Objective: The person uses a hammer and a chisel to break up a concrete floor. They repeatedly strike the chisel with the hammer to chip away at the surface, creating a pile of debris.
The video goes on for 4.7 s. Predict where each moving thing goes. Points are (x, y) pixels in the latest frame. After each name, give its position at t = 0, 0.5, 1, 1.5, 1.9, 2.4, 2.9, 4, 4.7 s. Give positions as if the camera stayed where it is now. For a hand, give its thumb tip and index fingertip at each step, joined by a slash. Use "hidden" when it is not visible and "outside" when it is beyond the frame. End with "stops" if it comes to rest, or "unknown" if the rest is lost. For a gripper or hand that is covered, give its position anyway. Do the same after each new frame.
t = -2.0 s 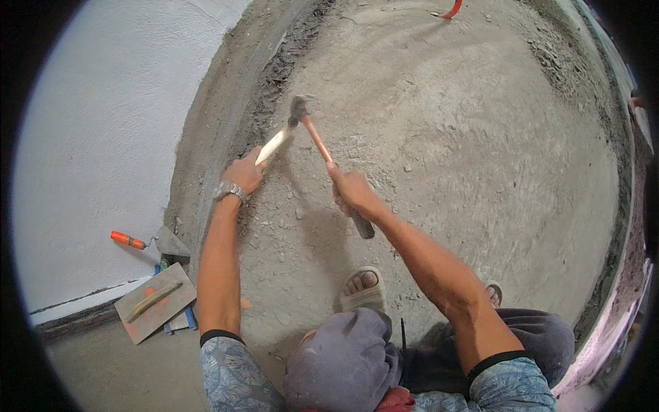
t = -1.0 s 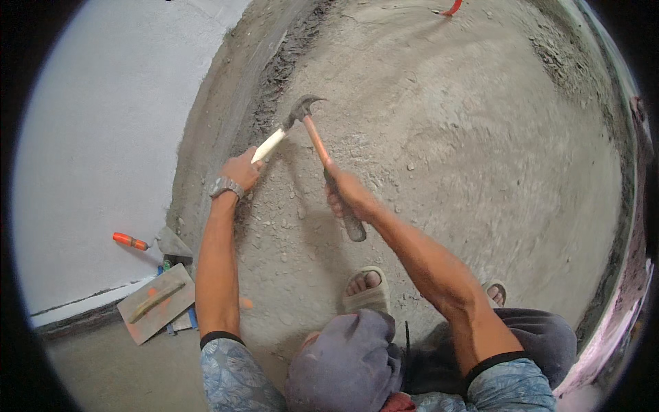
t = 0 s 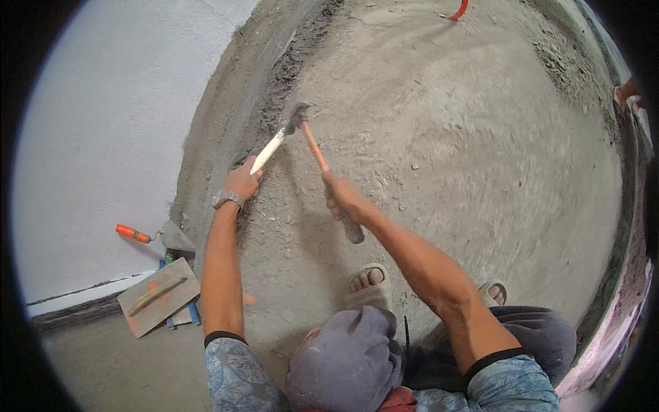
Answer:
claw hammer with orange handle and black grip: (321, 164) (358, 112) (347, 120) (343, 138) (372, 195) (391, 156) (388, 138) (346, 177) (373, 200)
white-handled chisel-like tool: (267, 152) (283, 142) (283, 144) (279, 146) (270, 154) (309, 138) (316, 134) (289, 145) (295, 79)
left hand: (260, 172)/(252, 157) (275, 162)/(268, 147) (269, 165)/(265, 149) (267, 167)/(262, 151) (263, 172)/(258, 161) (300, 157)/(293, 142) (302, 153)/(296, 144) (275, 164)/(270, 150) (280, 100)/(265, 98)
right hand: (326, 168)/(328, 196) (366, 145)/(355, 176) (348, 149)/(340, 181) (341, 161)/(334, 187) (378, 196)/(369, 223) (383, 162)/(385, 172) (382, 147)/(384, 163) (344, 176)/(348, 185) (377, 196)/(357, 213)

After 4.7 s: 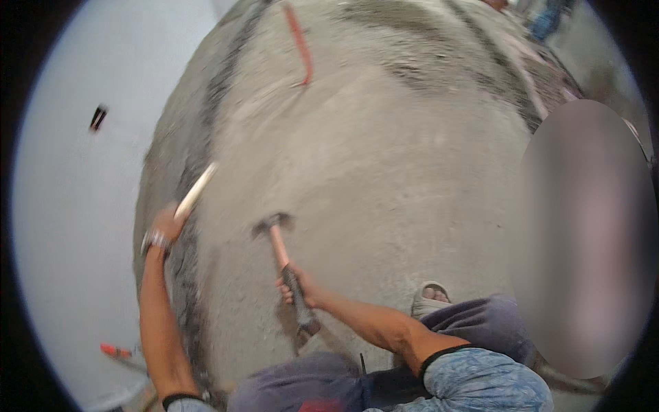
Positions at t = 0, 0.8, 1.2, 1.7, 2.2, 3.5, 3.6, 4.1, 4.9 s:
claw hammer with orange handle and black grip: (286, 268) (295, 254) (280, 203) (279, 220) (277, 199) (290, 238) (290, 223) (280, 225) (315, 253)
white-handled chisel-like tool: (194, 194) (231, 229) (233, 231) (232, 230) (229, 233) (213, 231) (217, 226) (227, 225) (239, 230)
left hand: (188, 214)/(178, 214) (224, 245)/(219, 241) (225, 248)/(219, 242) (225, 246)/(219, 239) (220, 249)/(216, 244) (208, 247)/(204, 242) (211, 243)/(207, 239) (223, 240)/(219, 235) (238, 259)/(227, 241)
right hand: (289, 263)/(279, 283) (295, 247)/(293, 269) (279, 216)/(281, 237) (276, 221)/(279, 243) (278, 214)/(281, 238) (289, 231)/(294, 255) (288, 217)/(293, 243) (278, 220)/(287, 242) (319, 247)/(312, 267)

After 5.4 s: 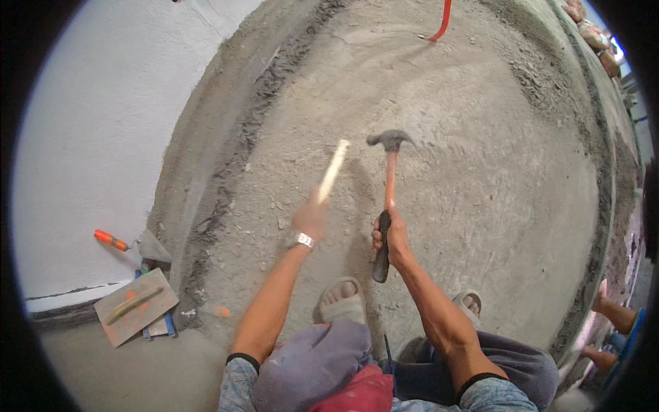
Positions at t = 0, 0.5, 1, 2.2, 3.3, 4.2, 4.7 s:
claw hammer with orange handle and black grip: (389, 200) (372, 196) (391, 185) (357, 198) (446, 172) (391, 207) (409, 173)
white-handled chisel-like tool: (331, 175) (328, 173) (332, 179) (312, 183) (350, 188) (331, 187) (343, 166)
left hand: (324, 199)/(311, 187) (331, 196)/(322, 189) (333, 203)/(322, 195) (323, 203)/(311, 198) (352, 213)/(342, 203) (337, 210)/(325, 200) (346, 186)/(345, 189)
right hand: (396, 199)/(379, 225) (380, 195)/(371, 224) (387, 192)/(373, 217) (363, 195)/(362, 223) (415, 187)/(412, 207) (379, 226)/(385, 234) (382, 187)/(388, 197)

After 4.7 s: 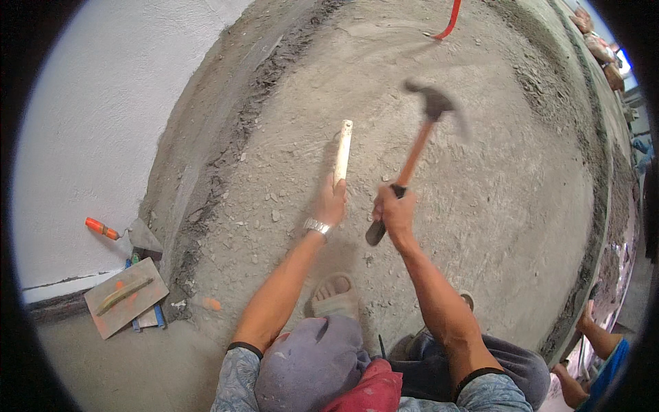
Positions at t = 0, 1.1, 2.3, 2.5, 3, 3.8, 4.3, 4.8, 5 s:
claw hammer with orange handle and black grip: (408, 170) (440, 170) (454, 148) (396, 174) (389, 179) (408, 157) (391, 163) (370, 174) (387, 166)
white-handled chisel-like tool: (341, 160) (351, 161) (355, 155) (353, 154) (348, 156) (344, 149) (326, 151) stops
left hand: (342, 180)/(341, 183) (350, 185)/(343, 182) (355, 178)/(354, 183) (352, 176)/(353, 184) (345, 180)/(340, 177) (346, 172)/(345, 175) (330, 175)/(329, 180) stops
right hand: (381, 183)/(386, 194) (400, 183)/(403, 198) (411, 170)/(414, 181) (385, 194)/(388, 204) (377, 194)/(382, 202) (392, 179)/(398, 186) (378, 188)/(383, 196) (366, 195)/(371, 200) (377, 191)/(384, 196)

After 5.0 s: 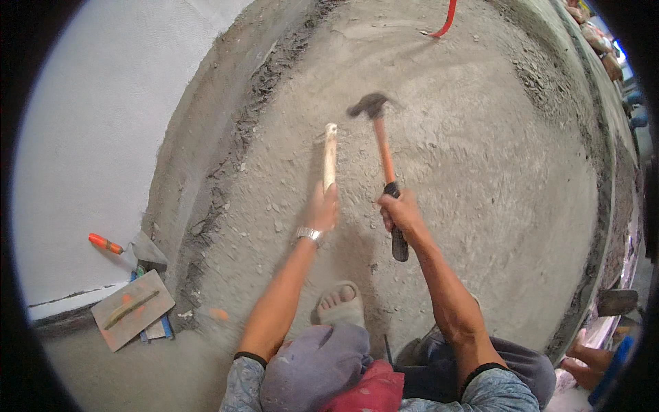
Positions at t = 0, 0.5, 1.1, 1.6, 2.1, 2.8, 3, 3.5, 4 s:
claw hammer with orange handle and black grip: (389, 172) (390, 165) (390, 164) (384, 168) (384, 162) (383, 158) (411, 138) (399, 160) (440, 194)
white-handled chisel-like tool: (329, 162) (347, 149) (334, 150) (335, 152) (343, 146) (330, 148) (335, 143) (326, 159) (252, 176)
left hand: (335, 185)/(334, 190) (349, 169)/(348, 175) (337, 172)/(338, 177) (339, 172)/(337, 176) (349, 162)/(347, 168) (329, 170)/(330, 179) (335, 165)/(338, 169) (334, 182)/(327, 183) (255, 198)/(255, 203)
right hand: (380, 199)/(387, 203) (383, 185)/(390, 192) (379, 185)/(385, 190) (373, 190)/(380, 195) (380, 181)/(386, 186) (371, 188)/(378, 193) (378, 171)/(381, 181) (385, 182)/(392, 194) (439, 198)/(428, 218)

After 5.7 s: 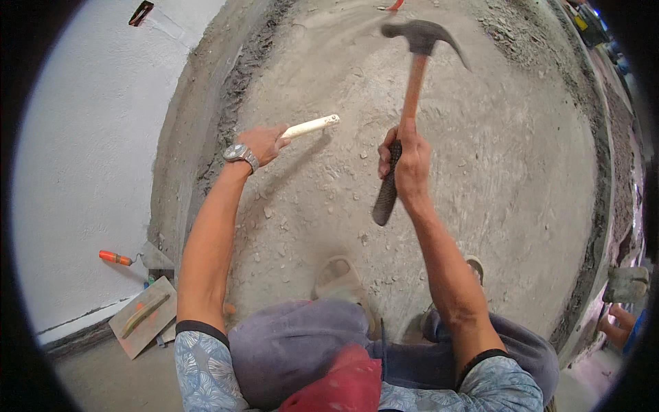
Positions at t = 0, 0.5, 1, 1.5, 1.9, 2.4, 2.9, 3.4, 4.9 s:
claw hammer with orange handle and black grip: (407, 121) (399, 117) (402, 121) (395, 138) (396, 125) (403, 130) (398, 130) (395, 135) (396, 128)
white-handled chisel-like tool: (306, 128) (312, 114) (311, 116) (312, 115) (315, 103) (311, 110) (312, 110) (318, 100) (321, 97)
left hand: (287, 141)/(286, 130) (293, 129)/(290, 119) (292, 127)/(291, 118) (293, 126)/(290, 117) (296, 117)/(293, 109) (292, 123)/(290, 113) (291, 123)/(290, 113) (298, 115)/(295, 107) (302, 111)/(299, 103)
right hand: (406, 128)/(387, 155) (398, 127)/(379, 154) (398, 126)/(381, 150) (390, 137)/(373, 160) (398, 123)/(384, 149) (401, 129)/(387, 151) (398, 127)/(386, 152) (397, 128)/(388, 151) (396, 120)/(386, 146)

